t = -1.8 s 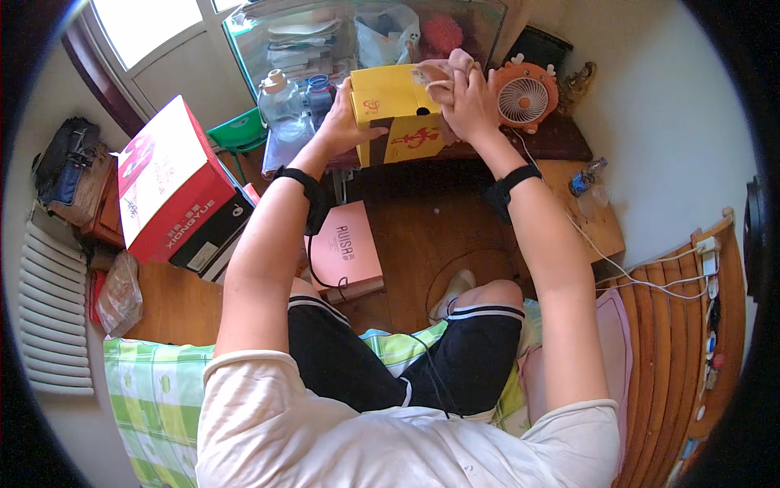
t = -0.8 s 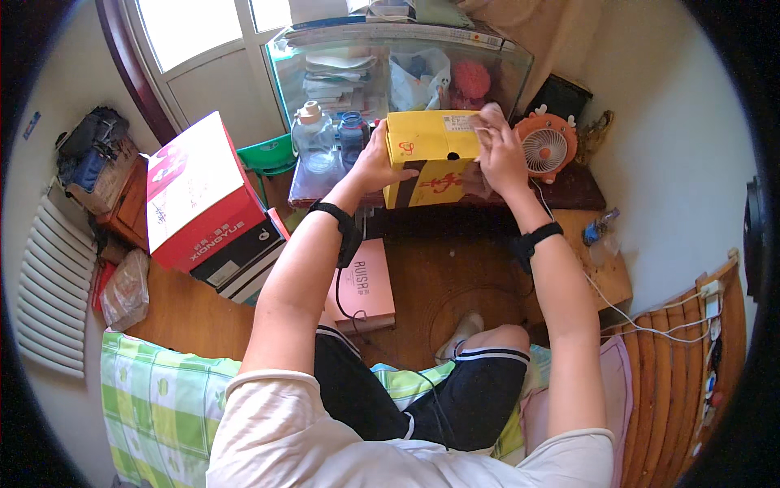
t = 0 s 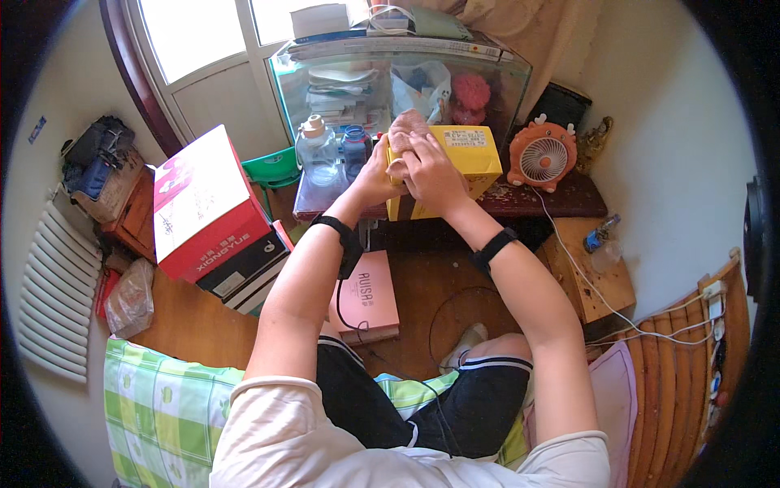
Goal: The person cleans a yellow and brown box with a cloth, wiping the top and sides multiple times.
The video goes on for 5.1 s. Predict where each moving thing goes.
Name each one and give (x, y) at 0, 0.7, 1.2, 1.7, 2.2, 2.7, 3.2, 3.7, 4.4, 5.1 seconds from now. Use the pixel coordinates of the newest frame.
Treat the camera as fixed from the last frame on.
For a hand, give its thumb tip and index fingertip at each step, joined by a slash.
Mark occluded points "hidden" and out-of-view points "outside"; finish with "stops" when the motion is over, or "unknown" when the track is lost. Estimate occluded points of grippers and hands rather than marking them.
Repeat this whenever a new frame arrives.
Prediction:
pinkish-beige cloth: (406, 132) (398, 130) (453, 127) (404, 132) (415, 133) (417, 129) (414, 131) (486, 141) (403, 131) (487, 135)
left hand: (416, 187)/(394, 132) (418, 178)/(411, 140) (420, 186)/(394, 132) (417, 184)/(403, 138) (416, 184)/(399, 136) (417, 187)/(391, 133) (419, 184)/(411, 136) unknown
right hand: (403, 167)/(406, 142) (395, 167)/(398, 151) (440, 150)/(444, 138) (409, 159)/(411, 144) (412, 161)/(416, 147) (411, 159)/(419, 144) (403, 154)/(412, 139) (476, 146)/(490, 131) (391, 163)/(397, 138) (470, 145)/(485, 128)

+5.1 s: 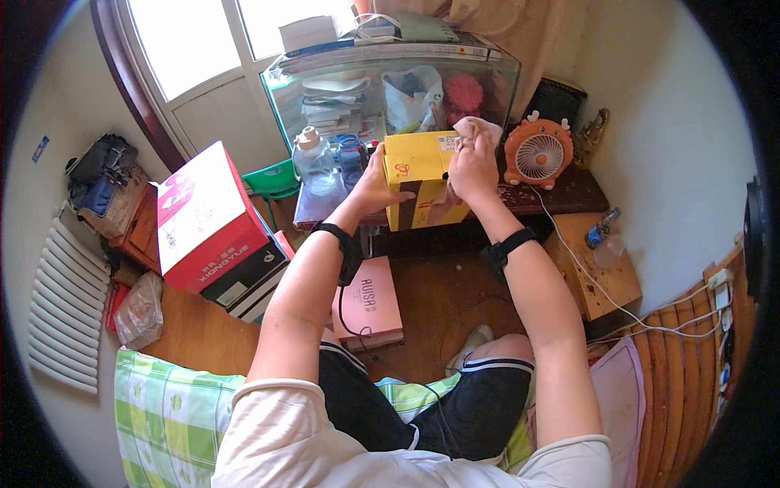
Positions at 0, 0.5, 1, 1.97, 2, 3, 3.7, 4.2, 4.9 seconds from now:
yellow and brown shoe box: (430, 178) (427, 178) (426, 183) (416, 173) (415, 171) (426, 181) (421, 185) (438, 186) (426, 187)
pinkish-beige cloth: (473, 134) (479, 138) (476, 141) (475, 184) (475, 183) (400, 164) (461, 161) (366, 167) (412, 161)
left hand: (410, 197)/(385, 139) (401, 195)/(375, 136) (437, 196)/(443, 130) (405, 182)/(381, 128) (403, 183)/(381, 130) (396, 208)/(354, 157) (385, 205)/(357, 155) (380, 196)/(365, 158) (384, 207)/(360, 159)
right hand: (456, 146)/(471, 128) (465, 150)/(475, 140) (465, 155)/(476, 145) (436, 175)/(431, 122) (435, 176)/(429, 123) (398, 202)/(394, 157) (454, 167)/(460, 144) (358, 187)/(360, 163) (408, 177)/(414, 154)

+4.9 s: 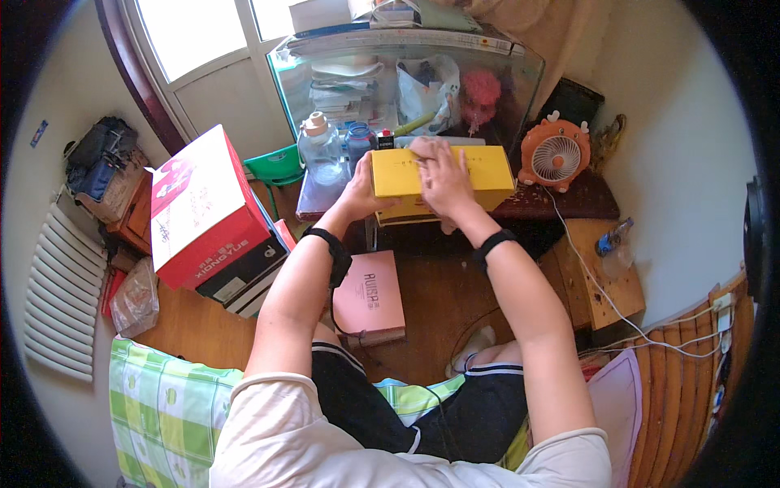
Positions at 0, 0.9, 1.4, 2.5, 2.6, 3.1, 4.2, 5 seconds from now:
pinkish-beige cloth: (428, 154) (494, 161) (487, 197) (371, 151) (391, 152) (468, 153) (467, 152) (397, 151)
right hand: (423, 171)/(430, 146) (487, 167)/(497, 145) (498, 157)/(507, 153) (369, 179)/(373, 146) (382, 175)/(387, 146) (457, 161)/(469, 135) (459, 165)/(469, 138) (394, 176)/(396, 148)

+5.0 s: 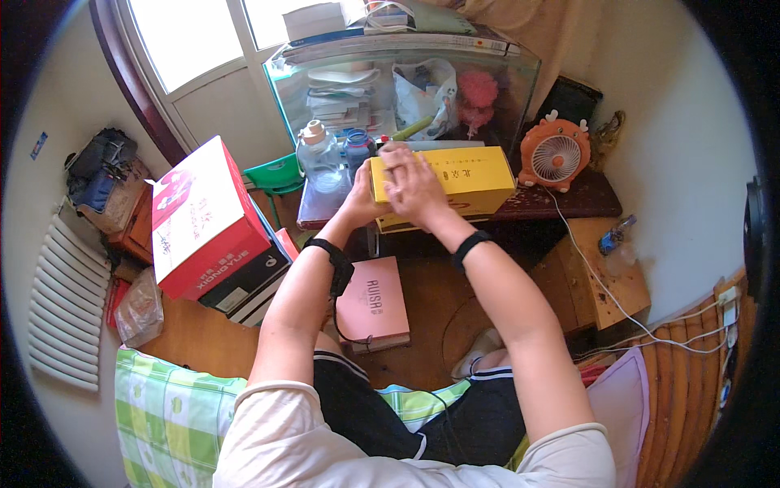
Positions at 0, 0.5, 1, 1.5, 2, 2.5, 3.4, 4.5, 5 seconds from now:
yellow and brown shoe box: (445, 185) (438, 186) (435, 184) (442, 186) (434, 186) (435, 186) (431, 186) (437, 174) (438, 171)
pinkish-beige cloth: (392, 156) (425, 152) (459, 150) (387, 158) (496, 158) (493, 192) (494, 178) (451, 120) (396, 130)
left hand: (396, 202)/(374, 155) (393, 205)/(369, 154) (395, 204)/(368, 152) (396, 203)/(373, 156) (395, 205)/(373, 155) (390, 210)/(361, 156) (448, 207)/(442, 147) (427, 194)/(396, 139) (407, 175)/(375, 124)
right hand: (390, 182)/(392, 154) (421, 171)/(426, 149) (452, 167)/(457, 145) (390, 180)/(393, 151) (491, 161)/(501, 146) (499, 160)/(506, 166) (494, 165)/(498, 170) (447, 121)/(450, 103) (394, 143)/(399, 123)

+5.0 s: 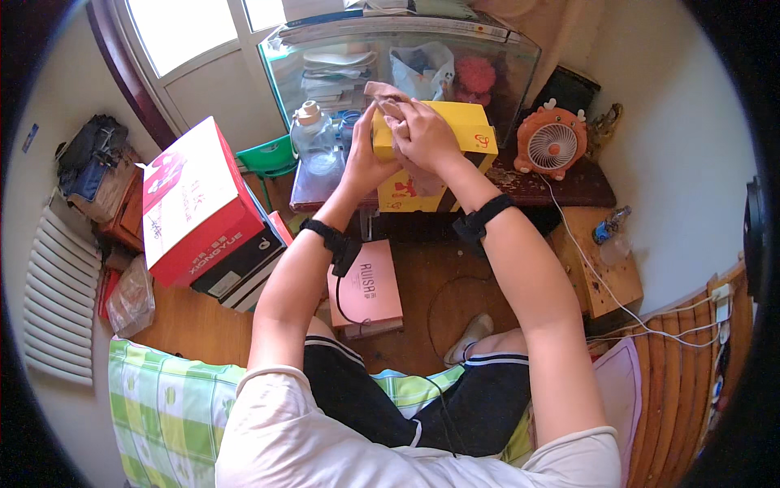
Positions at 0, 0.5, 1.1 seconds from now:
pinkish-beige cloth: (392, 112) (392, 108) (442, 113)
left hand: (403, 158)/(371, 106) (405, 152)/(396, 97) (409, 161)/(392, 99)
right hand: (391, 124)/(395, 105) (398, 125)/(401, 103) (433, 128)/(439, 101)

